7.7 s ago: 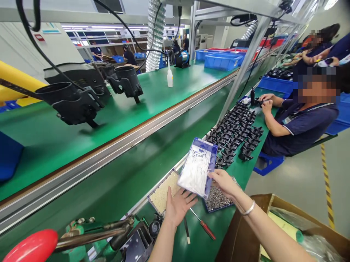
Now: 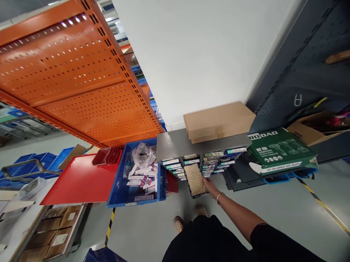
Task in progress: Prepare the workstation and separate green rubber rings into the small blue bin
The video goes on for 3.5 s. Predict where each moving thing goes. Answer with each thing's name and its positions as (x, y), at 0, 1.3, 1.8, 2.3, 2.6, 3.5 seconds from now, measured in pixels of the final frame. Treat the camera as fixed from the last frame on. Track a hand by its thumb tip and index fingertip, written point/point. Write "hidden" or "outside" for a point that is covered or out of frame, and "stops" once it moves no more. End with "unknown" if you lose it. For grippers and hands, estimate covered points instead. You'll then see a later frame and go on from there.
blue tray of white plastic sticks: hidden hidden (141, 240) (199, 226) (208, 222) (195, 178)

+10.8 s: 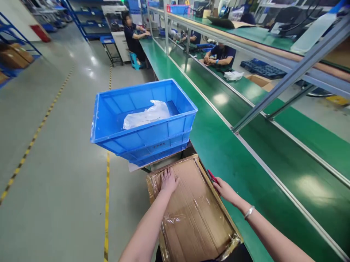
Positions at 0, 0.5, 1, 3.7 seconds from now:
red utility knife: (212, 176) (197, 163) (208, 189) outside
cardboard box of black round parts: (192, 211) (184, 211) (184, 208) outside
left hand: (169, 178)/(163, 167) (167, 169)/(164, 165) (167, 166)/(164, 169) outside
right hand: (204, 181)/(203, 183) (187, 162)/(193, 165) (202, 189)/(206, 194) outside

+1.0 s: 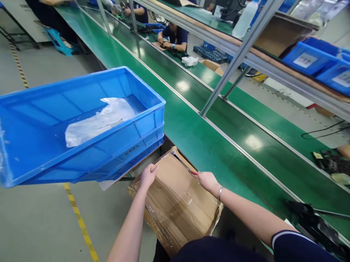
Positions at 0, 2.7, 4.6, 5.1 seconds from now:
red utility knife: (191, 172) outside (187, 257) (180, 230)
cardboard box of black round parts: (176, 200) outside (181, 215) (177, 207)
left hand: (149, 166)/(146, 170) outside unknown
right hand: (186, 175)/(190, 177) outside outside (167, 231)/(166, 233)

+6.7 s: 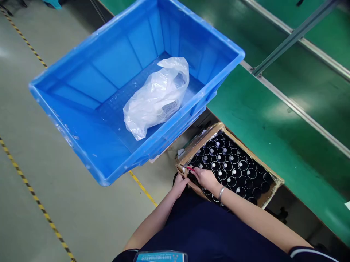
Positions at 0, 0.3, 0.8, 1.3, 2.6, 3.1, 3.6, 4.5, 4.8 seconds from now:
red utility knife: (190, 169) (192, 170) (193, 171) (190, 172) (180, 171) (250, 196) outside outside outside
cardboard box of black round parts: (230, 171) (230, 170) (231, 171) (230, 171) (226, 172) (213, 173) (213, 173) hidden hidden
right hand: (185, 172)/(188, 174) (188, 175)/(191, 177) (185, 173)/(189, 175) (184, 174)/(187, 177) (174, 174)/(178, 175) (245, 190)/(235, 190) outside outside outside

